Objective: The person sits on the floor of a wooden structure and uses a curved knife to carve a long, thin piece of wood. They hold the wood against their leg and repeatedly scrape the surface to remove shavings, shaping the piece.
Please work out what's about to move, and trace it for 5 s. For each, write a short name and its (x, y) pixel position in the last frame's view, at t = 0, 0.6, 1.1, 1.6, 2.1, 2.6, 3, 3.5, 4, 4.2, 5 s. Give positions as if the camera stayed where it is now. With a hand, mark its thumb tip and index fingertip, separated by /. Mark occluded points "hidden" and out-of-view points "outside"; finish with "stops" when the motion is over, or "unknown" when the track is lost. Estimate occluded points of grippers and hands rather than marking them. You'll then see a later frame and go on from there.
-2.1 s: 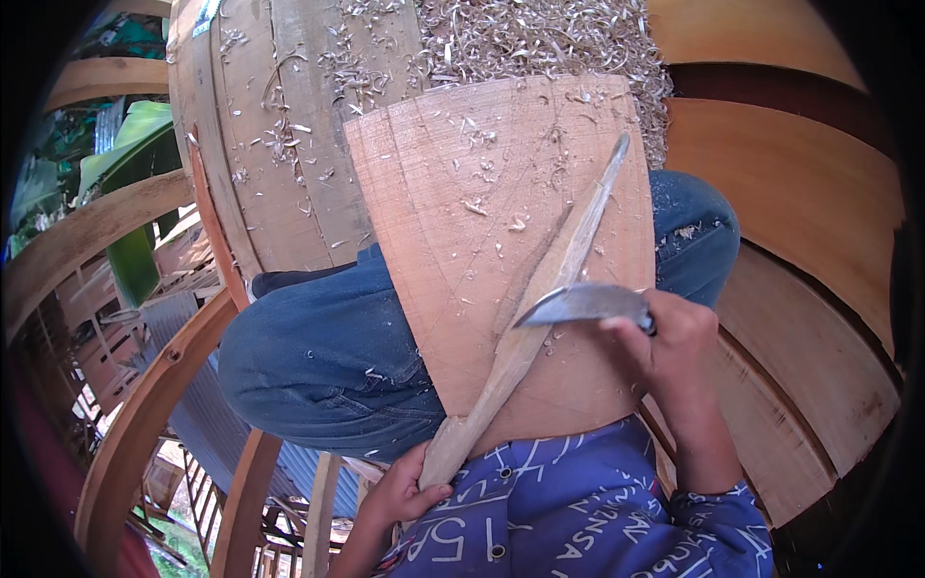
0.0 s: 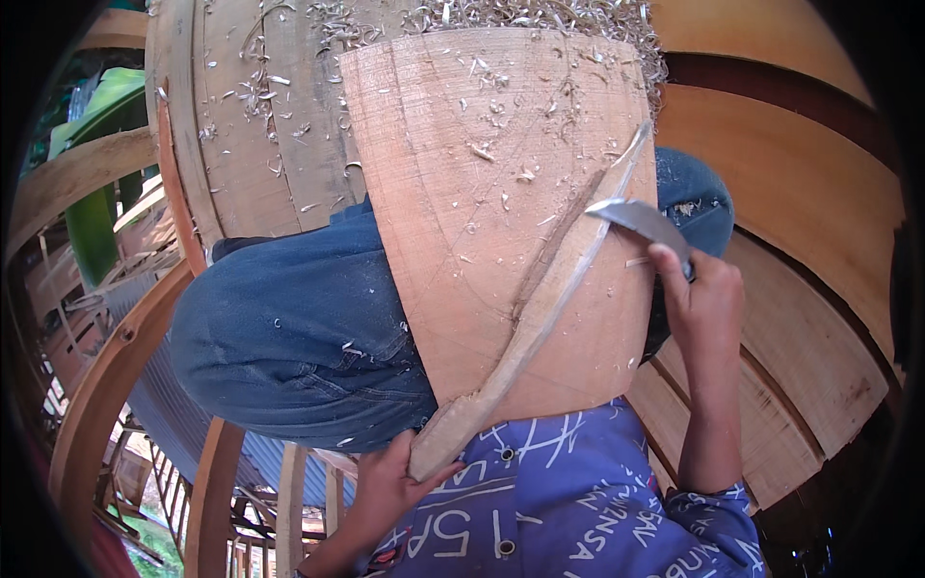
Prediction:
curved knife: (647, 224) (687, 200) (591, 303) (587, 247) (593, 256) (586, 254) (626, 224) (610, 184) (663, 179) (666, 159) (610, 234)
long thin carved piece of wood: (542, 311) (544, 308) (516, 288) (486, 284) (493, 291) (495, 291) (518, 289) (505, 281) (503, 275) (482, 260) (417, 303)
left hand: (460, 465)/(421, 450) (459, 467)/(420, 444) (448, 461)/(416, 431) (449, 446)/(408, 429) (454, 440)/(403, 441) (454, 442)/(400, 435) (457, 443)/(405, 433) (458, 440)/(406, 431) (449, 438)/(414, 418) (449, 436)/(417, 417) (393, 446)/(376, 431)
right hand: (659, 244)/(692, 279) (684, 224)/(709, 270) (608, 324)/(646, 322) (618, 261)/(650, 275) (612, 275)/(646, 286) (608, 269)/(650, 283) (640, 242)/(672, 267) (644, 188)/(677, 219) (666, 199)/(671, 223) (663, 190)/(664, 208) (631, 269)/(624, 267)

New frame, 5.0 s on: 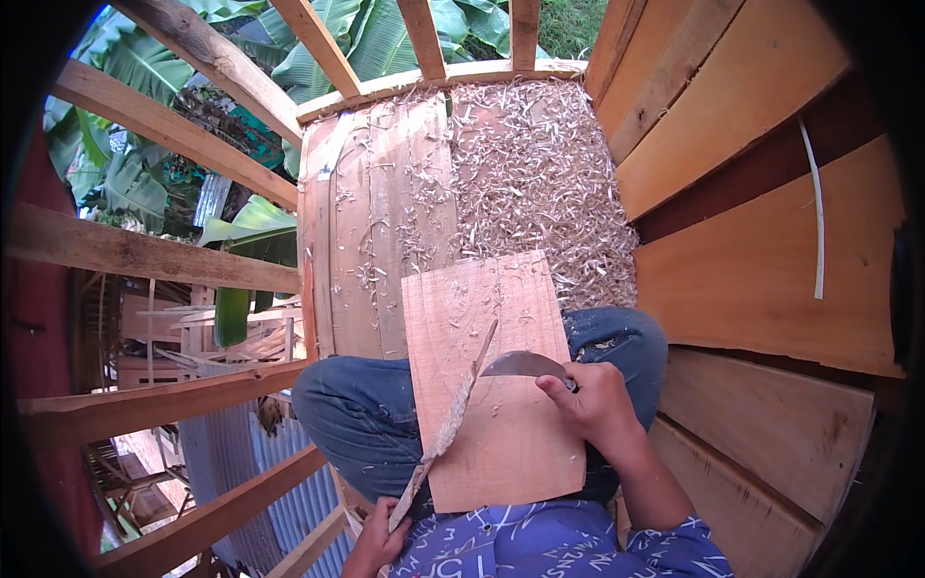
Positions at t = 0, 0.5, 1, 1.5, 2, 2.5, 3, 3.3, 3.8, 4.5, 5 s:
curved knife: (535, 364) (499, 349) (503, 351) (502, 357) (477, 363) (467, 341) (470, 337) (474, 316) (467, 357) (492, 310) (476, 341)
long thin carved piece of wood: (449, 425) (462, 432) (489, 456) (492, 456) (460, 448) (444, 431) (436, 431) (437, 430) (446, 439) (463, 419) (468, 418)
left hand: (407, 518)/(398, 503) (422, 524)/(407, 507) (433, 547)/(413, 517) (435, 539)/(410, 517) (428, 530)/(402, 512) (424, 522)/(398, 506) (425, 519)/(396, 506) (425, 523)/(396, 510) (430, 524)/(399, 514) (447, 524)/(407, 514) (445, 522)/(407, 507)
right hand: (536, 380)/(563, 389) (499, 366)/(554, 364) (506, 353)/(557, 346) (508, 357)/(562, 352) (491, 366)/(541, 359) (481, 355)/(523, 346) (492, 336)/(535, 332) (496, 325)/(540, 326) (494, 348)/(538, 345) (505, 325)/(547, 327) (493, 338)/(537, 336)

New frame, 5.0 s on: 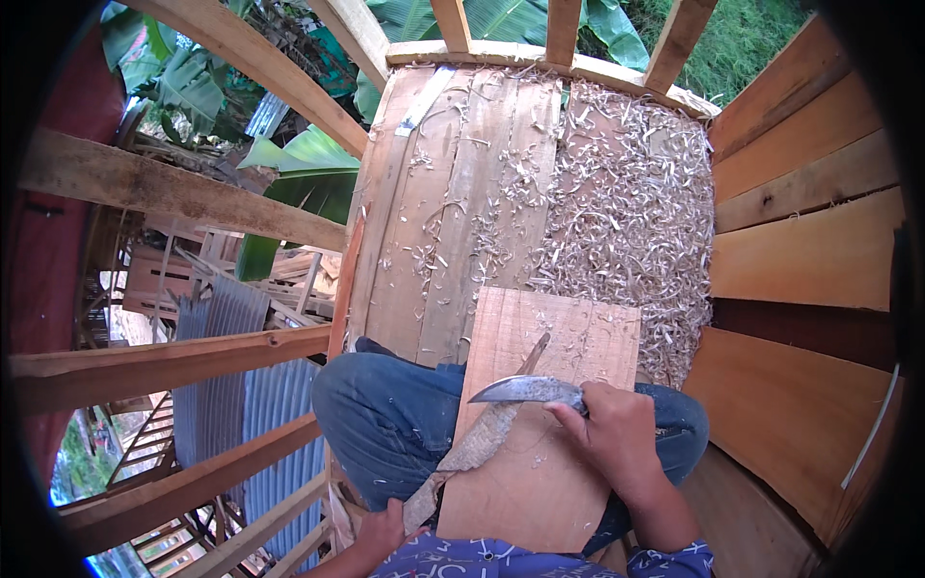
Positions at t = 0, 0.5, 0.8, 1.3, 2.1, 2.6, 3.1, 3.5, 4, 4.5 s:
curved knife: (538, 389) (582, 353) (578, 364) (590, 333) (523, 390) (583, 344) (600, 320) (608, 348) (533, 388) (633, 280)
long thin carved piece of wood: (484, 433) (483, 440) (476, 445) (460, 434) (460, 429) (462, 441) (467, 436) (469, 436) (469, 434) (464, 427)
left hand: (429, 529)/(396, 505) (417, 531)/(399, 498) (406, 529)/(399, 500) (399, 527)/(400, 507) (394, 515)/(410, 513) (395, 520)/(408, 515) (391, 516)/(409, 515) (390, 519)/(408, 518) (407, 526)/(406, 509) (403, 523)/(406, 510)
right hand: (558, 394)/(600, 402) (576, 383)/(614, 394) (568, 395)/(608, 400) (582, 377)/(615, 389) (553, 395)/(593, 405) (575, 381)/(610, 402) (599, 354)/(626, 380) (611, 376)/(632, 406) (544, 406)/(583, 421) (632, 310)/(648, 321)

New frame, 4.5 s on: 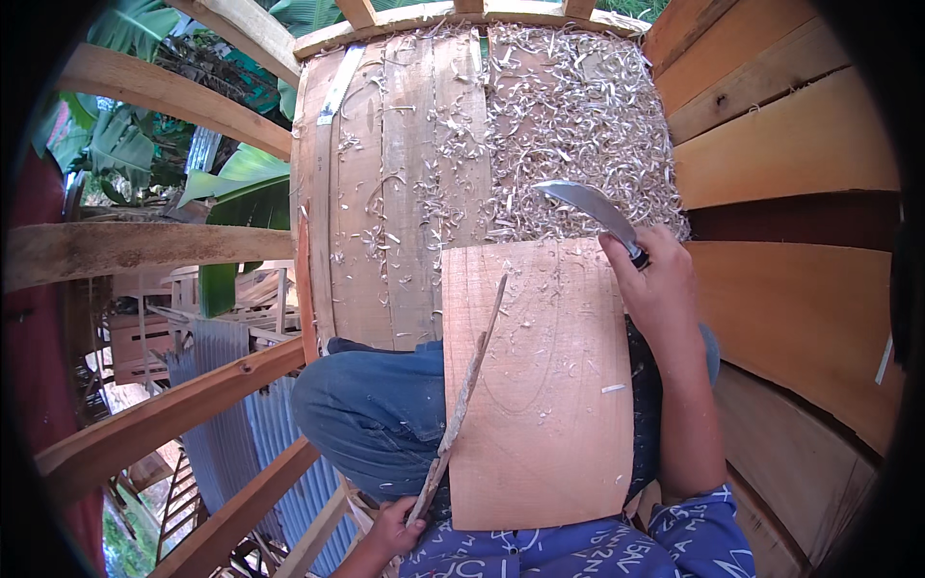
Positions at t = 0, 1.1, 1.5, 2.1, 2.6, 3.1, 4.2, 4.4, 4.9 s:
curved knife: (598, 208) (603, 269) (703, 362) (699, 278) (674, 259) (696, 321) (720, 357) (710, 360) (552, 443)
long thin carved piece of wood: (462, 405) (332, 391) (330, 426) (359, 498) (315, 481) (561, 227) (705, 312) (693, 321) (562, 332)
left hand: (427, 519)/(427, 505) (377, 489)/(397, 474) (374, 509)/(406, 481) (376, 506)/(428, 507) (408, 532)/(420, 511) (542, 499)/(493, 447) (567, 518)/(588, 463) (550, 520)/(589, 489) (520, 540)/(542, 502)
right hand: (605, 239)/(625, 249) (592, 307)/(620, 268) (660, 386)/(702, 351) (637, 354)/(652, 331) (645, 301)/(641, 303) (647, 358)/(639, 357) (640, 418)/(637, 397) (640, 417)/(629, 392) (552, 474)/(578, 450)

